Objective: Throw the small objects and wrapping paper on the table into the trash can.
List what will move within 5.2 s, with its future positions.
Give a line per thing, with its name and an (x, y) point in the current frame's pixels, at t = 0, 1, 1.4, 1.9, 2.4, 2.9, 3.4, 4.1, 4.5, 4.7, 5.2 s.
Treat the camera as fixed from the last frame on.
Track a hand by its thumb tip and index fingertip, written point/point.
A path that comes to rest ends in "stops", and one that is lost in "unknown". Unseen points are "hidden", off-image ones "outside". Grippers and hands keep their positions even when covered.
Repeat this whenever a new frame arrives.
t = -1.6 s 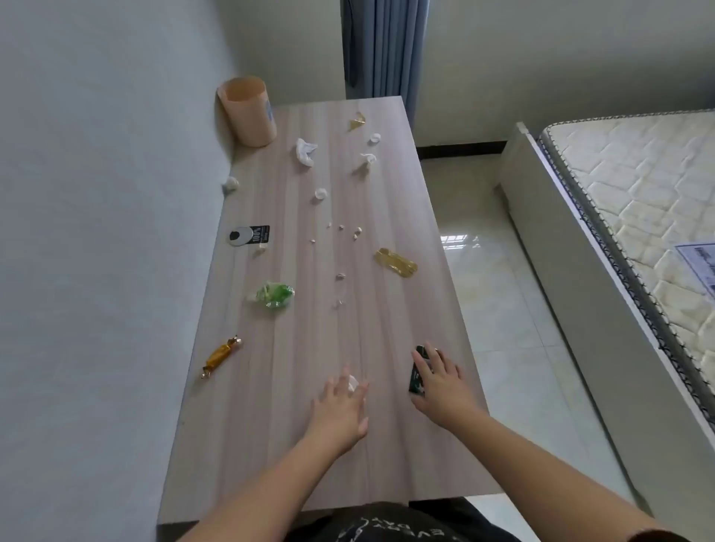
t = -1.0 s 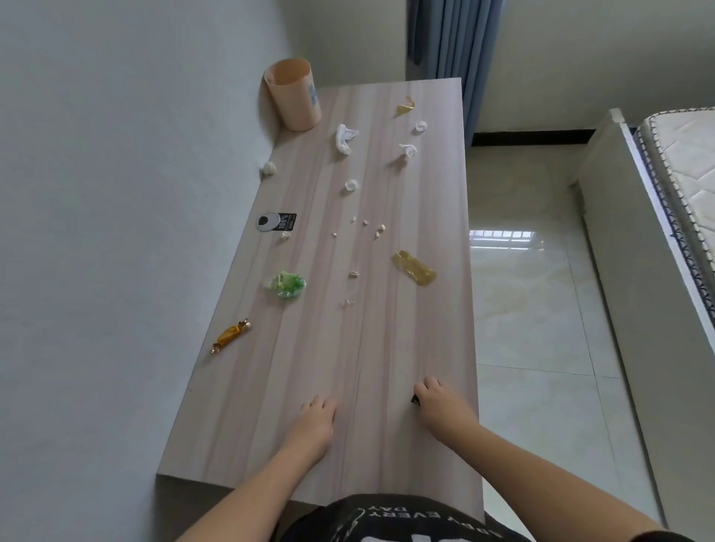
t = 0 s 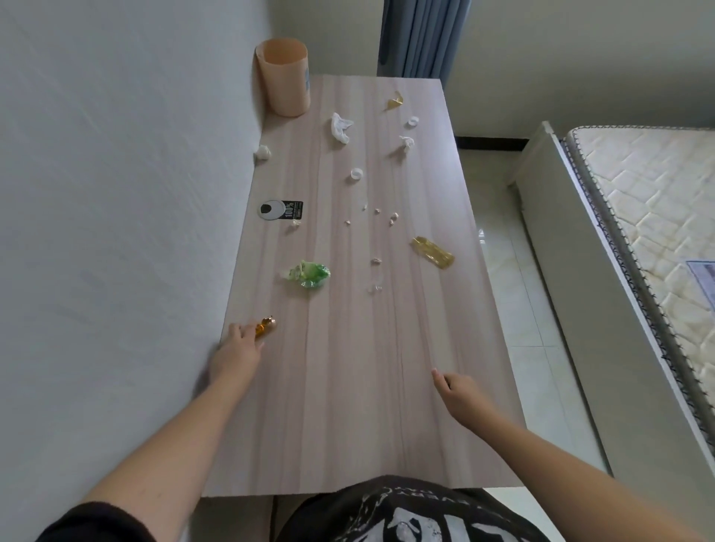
dark green wrapper: hidden (473, 340) (461, 312) (448, 284) (437, 260) (524, 265) (664, 318) hidden hidden hidden hidden
orange-gold twisted candy wrapper: (263, 327) (341, 316) (414, 294) (421, 306) (434, 354) (485, 328) (608, 322) outside outside (671, 222) (576, 147)
flat yellow wrapper: (432, 253) (432, 253) (432, 253) (437, 264) (442, 276) hidden hidden hidden hidden hidden hidden
left hand: (260, 343)/(250, 329) (338, 328)/(334, 315) (412, 305)/(407, 291) (420, 315)/(416, 299) (437, 360)/(430, 348) (485, 335)/(484, 324) (600, 331)/(600, 320) outside outside/(697, 262) (681, 220)/(651, 234) (584, 143)/(562, 159)
right hand: (434, 370)/(451, 396) (458, 332)/(480, 352) (455, 277)/(454, 278) (435, 262)/(416, 247) (448, 264)/(435, 263) (506, 278)/(529, 270) (646, 316)/(667, 318) outside outside (690, 226)/outside (611, 144)/(626, 149)

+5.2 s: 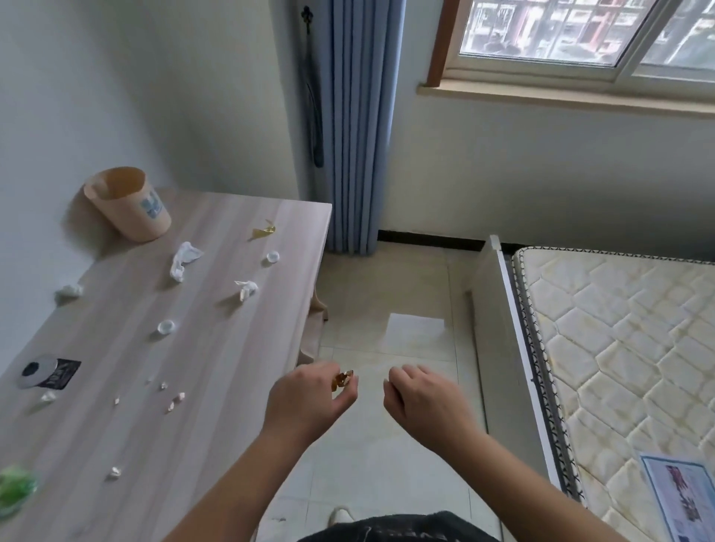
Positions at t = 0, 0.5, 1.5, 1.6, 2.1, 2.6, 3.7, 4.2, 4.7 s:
dark green wrapper: hidden hidden (253, 192) (245, 191) (187, 157) (108, 180) hidden hidden hidden
orange-gold twisted candy wrapper: (342, 380) (330, 296) (241, 249) (235, 245) (190, 213) (185, 227) hidden (132, 211) (132, 211)
left hand: (354, 375)/(334, 387) (344, 280)/(325, 292) (233, 228)/(230, 234) (226, 225)/(223, 231) (186, 187)/(189, 192) (176, 194)/(182, 202) (135, 177)/(121, 176) (216, 232)/(209, 228) (250, 295)/(241, 292)
right hand: (393, 382)/(408, 397) (382, 267)/(395, 272) (251, 189)/(263, 190) (242, 190)/(254, 188) (179, 154)/(196, 155) (116, 185)/(116, 177) (202, 182)/(189, 181) (256, 232)/(236, 233) (268, 236)/(269, 241)

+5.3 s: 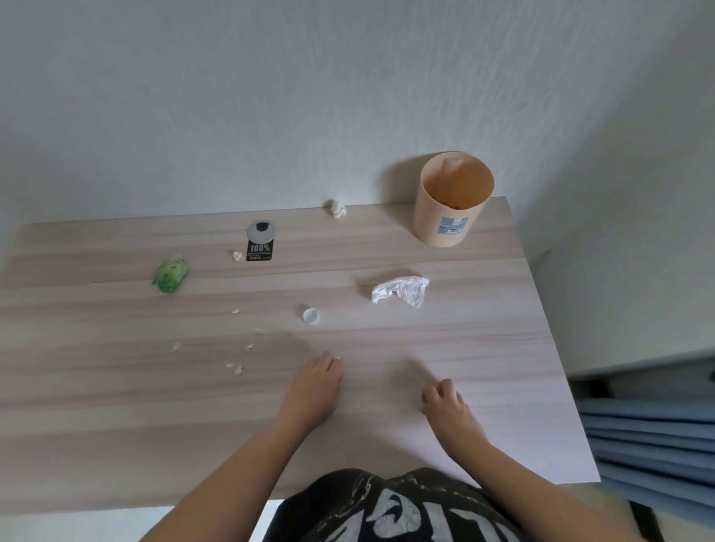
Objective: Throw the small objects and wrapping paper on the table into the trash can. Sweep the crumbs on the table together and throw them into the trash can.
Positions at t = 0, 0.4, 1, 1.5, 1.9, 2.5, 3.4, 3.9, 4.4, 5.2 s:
large crumpled white tissue: (402, 291) (402, 291) (402, 291) (420, 259) (436, 230) (465, 177) (479, 189) hidden hidden hidden
left hand: (331, 385)/(332, 380) (312, 327)/(320, 319) (314, 353)/(310, 342) (362, 288)/(360, 291) (442, 197)/(439, 202) (438, 179)/(454, 166) (416, 281)/(409, 262) (334, 412)/(320, 385) outside outside
right hand: (428, 405)/(430, 395) (438, 384)/(441, 395) (399, 291)/(387, 270) (420, 271)/(427, 277) (462, 161)/(468, 162) (482, 176)/(467, 171) (513, 269)/(510, 240) (437, 384)/(429, 350) outside/(271, 513) (187, 515)/(193, 460)

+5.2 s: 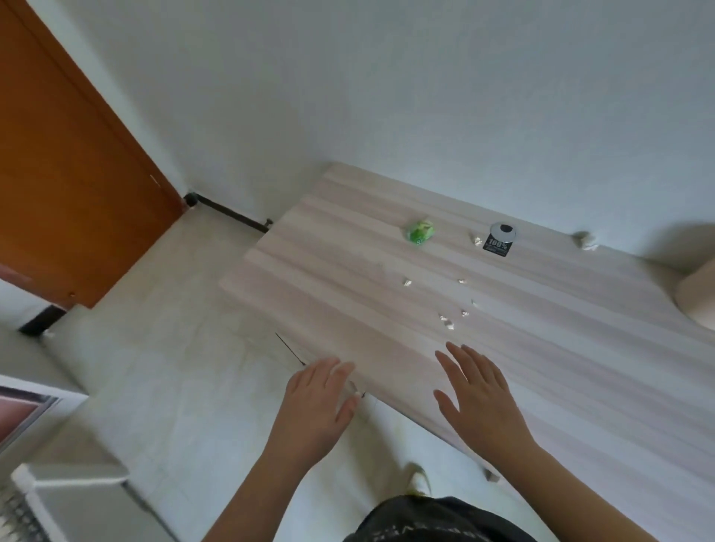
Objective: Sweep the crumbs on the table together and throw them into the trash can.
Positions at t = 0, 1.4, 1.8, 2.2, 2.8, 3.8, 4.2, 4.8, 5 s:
green plastic wrapper: (420, 232) (420, 232) (420, 232) (420, 232) (420, 232) (403, 245) (398, 255) (391, 248) (386, 249)
bunch of white crumbs: (450, 311) (450, 311) (450, 311) (462, 279) hidden (433, 287) (433, 287) (443, 283) (447, 282)
left hand: (353, 393)/(351, 367) (354, 286)/(373, 272) (391, 283)/(406, 262) (377, 279)/(403, 263) (395, 245)/(409, 243) (399, 250)/(397, 245) (393, 260)/(402, 250) (388, 250)/(399, 247) (383, 251)/(393, 248)
right hand: (437, 389)/(441, 357) (411, 325)/(437, 304) (446, 309)/(478, 301) (446, 282)/(473, 279) (401, 282)/(409, 274) (445, 258)/(439, 278) (445, 279)/(442, 282) (430, 292)/(438, 281) (444, 295)/(441, 280)

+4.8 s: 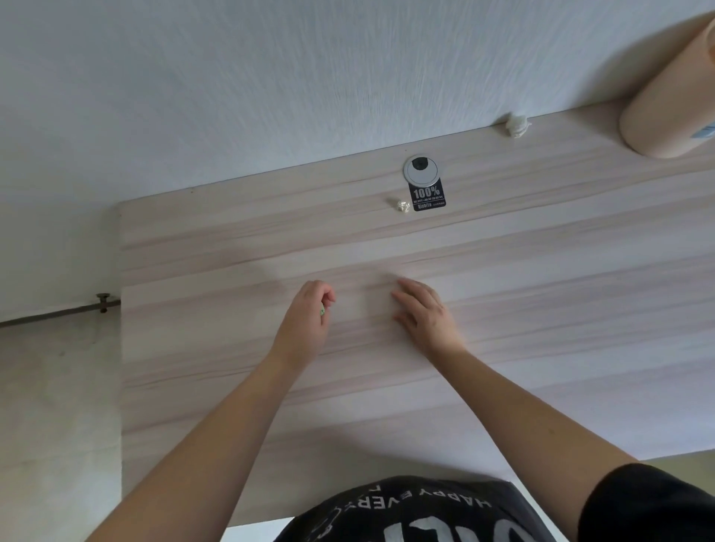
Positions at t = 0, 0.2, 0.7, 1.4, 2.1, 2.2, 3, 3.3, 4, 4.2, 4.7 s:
green plastic wrapper: (323, 311) (318, 317) (315, 325) (320, 324) (327, 321) (331, 321) (322, 310) (311, 312) hidden hidden hidden
bunch of white crumbs: (416, 304) (419, 300) (426, 288) (432, 322) (429, 309) (431, 309) hidden hidden hidden hidden hidden
left hand: (318, 310)/(330, 300) (313, 316)/(325, 309) (312, 321)/(322, 317) (317, 320)/(327, 317) (324, 320)/(335, 316) (328, 319)/(339, 316) (314, 311)/(328, 302) (315, 305)/(321, 295) (375, 325)/(358, 336) (402, 319)/(394, 319) (511, 228)/(489, 243)
right hand: (399, 313)/(398, 292) (418, 306)/(401, 289) (423, 285)/(426, 269) (444, 283)/(449, 302) (430, 289)/(427, 292) (431, 292)/(431, 297) (382, 203)/(412, 197) (400, 199)/(409, 215) (536, 257)/(527, 280) (587, 241)/(582, 271) (593, 168)/(583, 188)

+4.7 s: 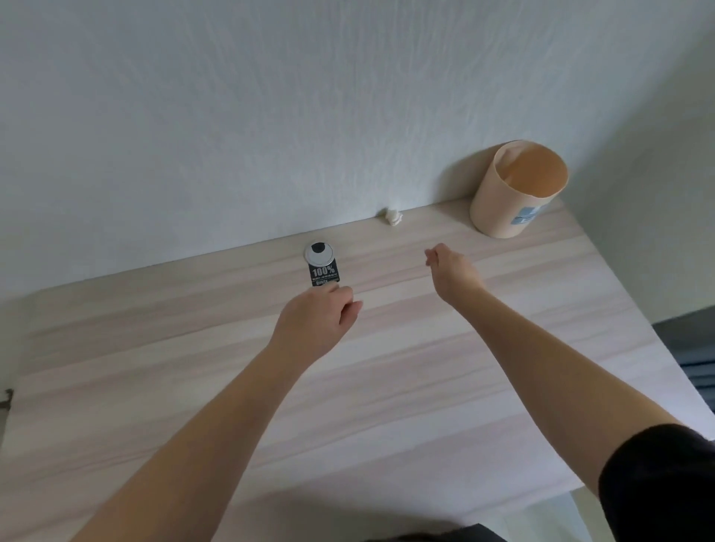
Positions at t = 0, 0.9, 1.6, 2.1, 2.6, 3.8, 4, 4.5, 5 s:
crumpled white paper ball: (393, 217) hidden (513, 438) outside outside (665, 225) (583, 177) (509, 175) hidden
left hand: (354, 300)/(338, 313) (354, 304)/(345, 312) (375, 460)/(357, 485) outside outside (618, 264)/(611, 272) (596, 253)/(595, 260) (560, 245)/(565, 246) (568, 157)/(553, 167)
right hand: (432, 250)/(433, 264) (397, 225)/(405, 233) (500, 426)/(522, 439) outside outside (657, 222)/(680, 221) (585, 176)/(585, 152) (514, 172)/(506, 158) (563, 174)/(550, 170)

